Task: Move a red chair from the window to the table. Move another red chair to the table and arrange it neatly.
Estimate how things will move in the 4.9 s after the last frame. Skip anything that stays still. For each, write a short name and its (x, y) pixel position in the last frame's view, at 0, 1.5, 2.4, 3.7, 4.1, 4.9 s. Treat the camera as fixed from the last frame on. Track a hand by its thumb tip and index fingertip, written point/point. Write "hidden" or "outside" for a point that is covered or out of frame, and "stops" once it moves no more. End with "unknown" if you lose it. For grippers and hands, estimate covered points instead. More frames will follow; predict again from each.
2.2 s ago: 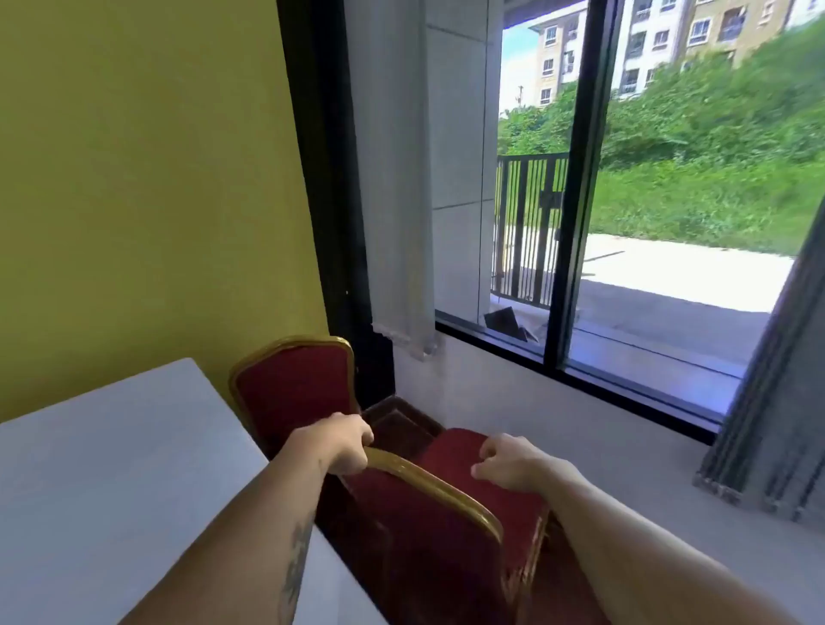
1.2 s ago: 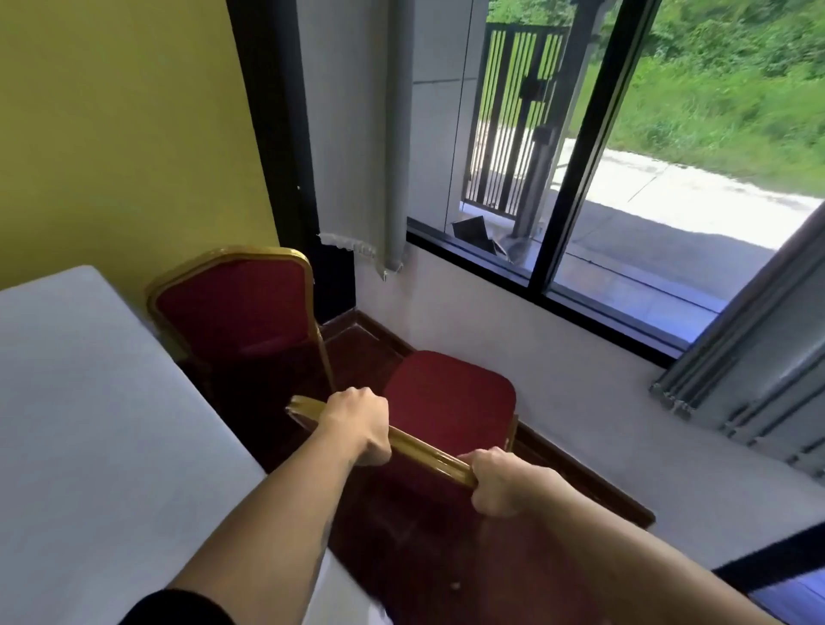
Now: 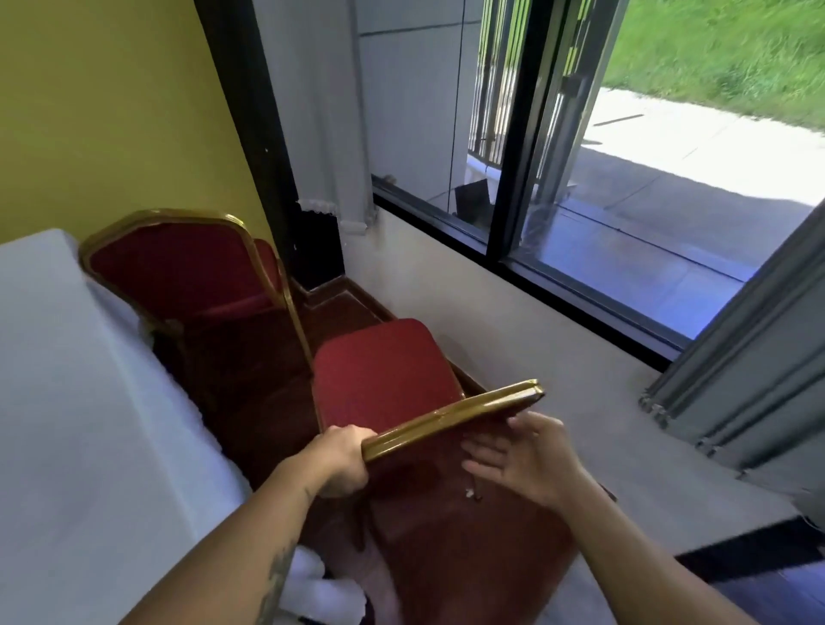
red padded chair with gold frame: (406, 419) (338, 384) (309, 362) (285, 351) (219, 261) (219, 261)
red padded chair with gold frame: (200, 283) (200, 283) (200, 283) (200, 283) (200, 283) (223, 278)
left hand: (367, 469)/(378, 464) (370, 435)/(374, 430) (356, 382)/(347, 382) (277, 315)/(242, 328) (200, 239)/(190, 231) (185, 227)/(174, 229)
right hand: (500, 426)/(481, 425) (379, 344)/(381, 331) (327, 313)/(331, 310) (254, 265)/(260, 290) (251, 221)/(245, 215) (232, 230)/(206, 234)

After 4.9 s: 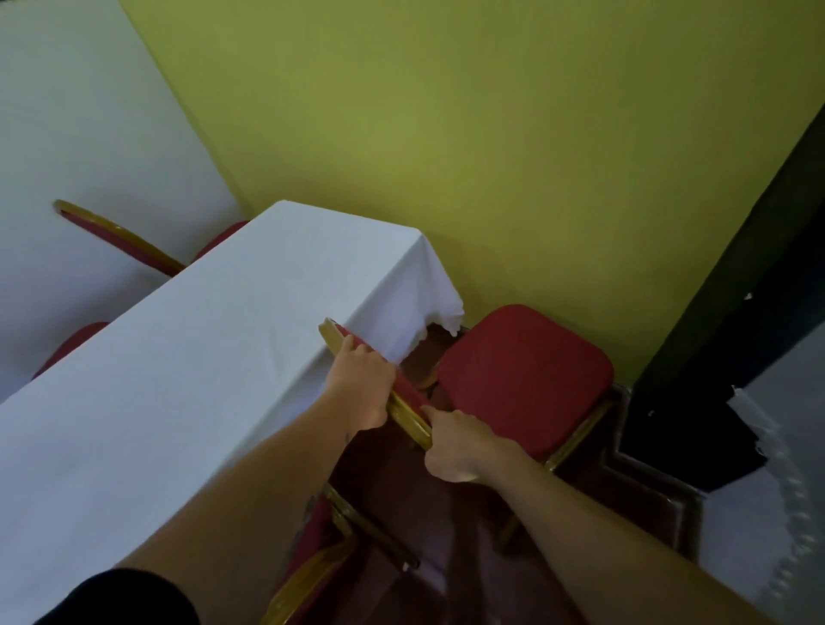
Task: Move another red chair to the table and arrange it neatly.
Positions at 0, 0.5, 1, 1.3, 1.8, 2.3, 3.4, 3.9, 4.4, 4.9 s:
red padded chair with gold frame: (483, 393) (489, 415) (495, 444) (498, 458) (470, 438) (452, 431) (432, 426) (414, 418) (388, 406) (378, 380)
left hand: (377, 401)/(378, 382) (446, 490)/(448, 458) (396, 519)/(417, 498) (414, 524)/(421, 518) (438, 543)/(445, 525) (478, 530)/(476, 514) (505, 516)/(500, 508) (475, 491)/(466, 478) (426, 467)/(429, 436) (410, 425)/(413, 393)
right hand: (434, 453)/(427, 404) (544, 522)/(501, 481) (603, 557)/(614, 525) (517, 490)/(535, 501) (538, 484)/(557, 462) (539, 431)/(540, 423) (537, 401)/(539, 393) (506, 384)/(513, 384) (460, 359)/(466, 366) (442, 324)/(444, 334)

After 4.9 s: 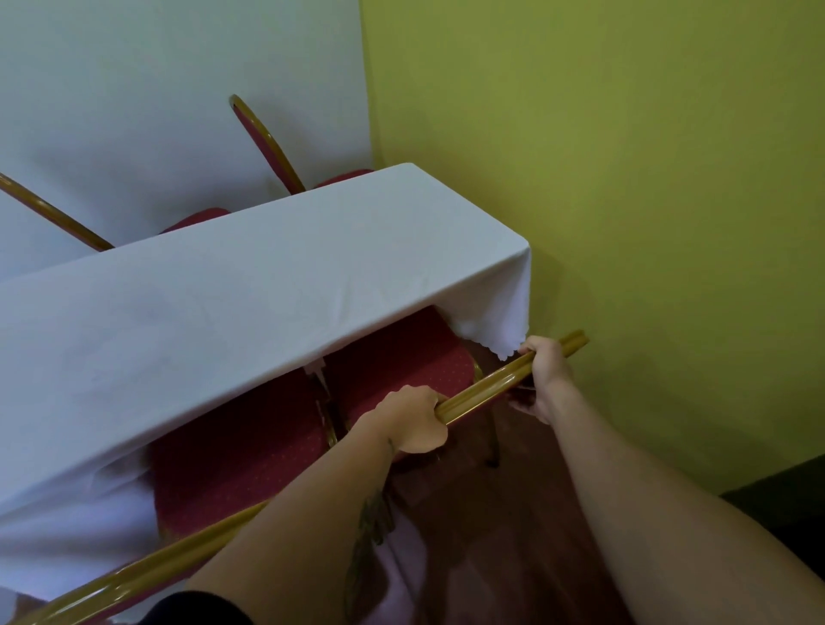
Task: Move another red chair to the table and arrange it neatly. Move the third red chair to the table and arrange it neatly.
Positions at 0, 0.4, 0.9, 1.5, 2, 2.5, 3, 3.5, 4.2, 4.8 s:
red padded chair with gold frame: (425, 371) (412, 371) (386, 361) stops
red padded chair with white legs: (71, 225) (71, 225) (71, 225) (71, 225) (71, 225) (71, 225) (56, 214) (95, 206) (79, 200) (68, 205)
left hand: (437, 430)/(454, 401) (426, 433)/(437, 414) (149, 446)/(192, 426) outside outside outside outside outside/(6, 180) outside (1, 177)/(17, 174)
right hand: (515, 349)/(511, 360) (519, 335)/(536, 346) (388, 359)/(428, 353) outside outside outside outside/(6, 165) (7, 192)/(21, 191) outside/(2, 199) outside

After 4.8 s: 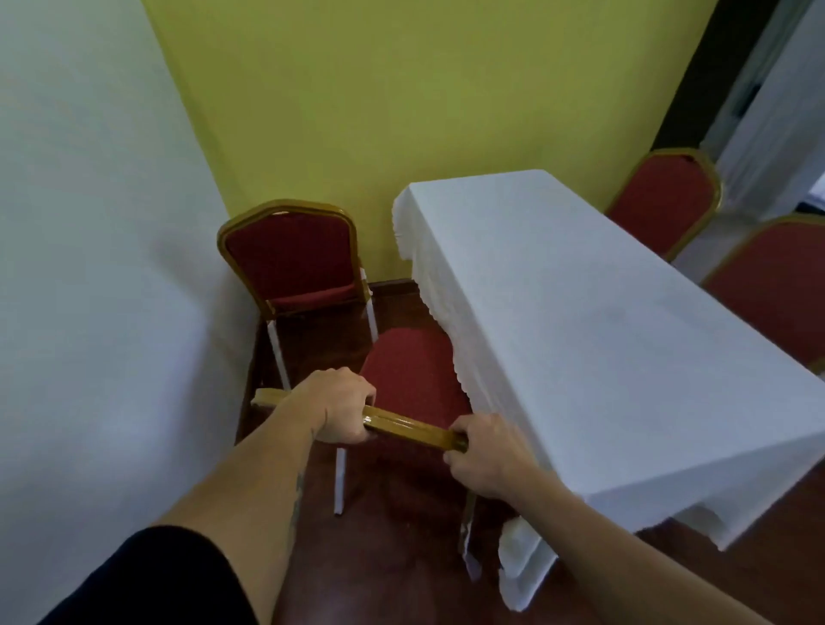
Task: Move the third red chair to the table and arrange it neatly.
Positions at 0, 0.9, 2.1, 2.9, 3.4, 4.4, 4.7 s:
red padded chair with white legs: (400, 406) (397, 405) (400, 402) (390, 374) (394, 352) stops
red padded chair with white legs: (299, 271) (299, 271) (299, 271) (299, 271) (299, 271) (315, 258) (307, 260)
left hand: (377, 435)/(366, 420) (268, 361)/(267, 357) (325, 349)/(296, 335) (351, 310)/(336, 303) (311, 241)/(302, 236) (278, 215)/(285, 212) (259, 225)/(270, 223)
right hand: (446, 450)/(446, 441) (366, 469)/(389, 450) (343, 446)/(364, 425) (354, 401)/(371, 345) (330, 272)/(340, 257) (320, 238)/(335, 227) (300, 232)/(308, 211)

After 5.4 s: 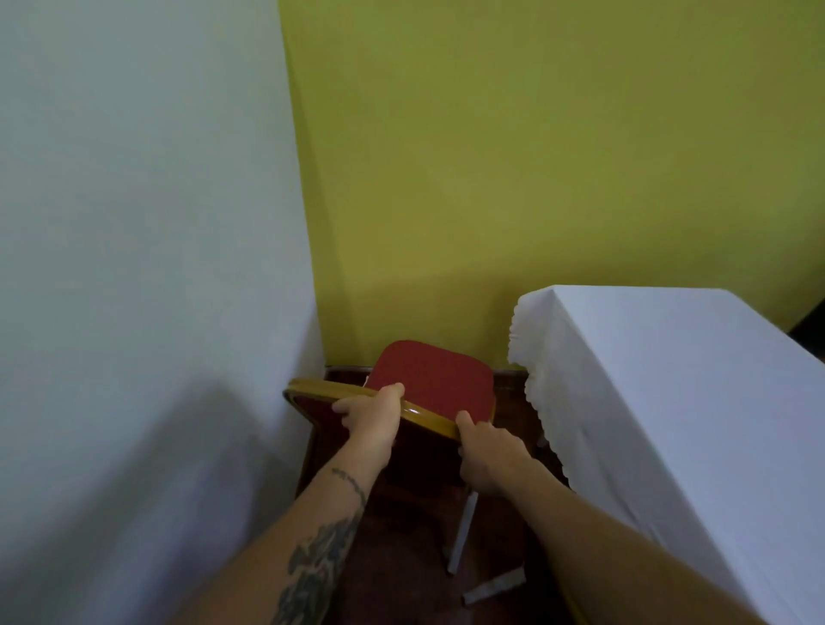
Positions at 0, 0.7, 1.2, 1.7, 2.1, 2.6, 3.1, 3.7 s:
red padded chair with white legs: (419, 406) (452, 412) (476, 425) (478, 424) (489, 416) (471, 418) (512, 409) (512, 420)
left hand: (398, 390)/(356, 405) (394, 382)/(358, 372) (416, 368)/(404, 362) (425, 364)/(399, 339) (440, 354)/(432, 338) (417, 340)/(414, 323) (481, 341)/(459, 321) (495, 381)/(458, 340)
right hand: (460, 454)/(458, 423) (439, 465)/(443, 438) (416, 453)/(440, 425) (416, 444)/(439, 390) (429, 422)/(452, 382) (400, 402)/(430, 365) (474, 407)/(494, 391) (536, 490)/(549, 468)

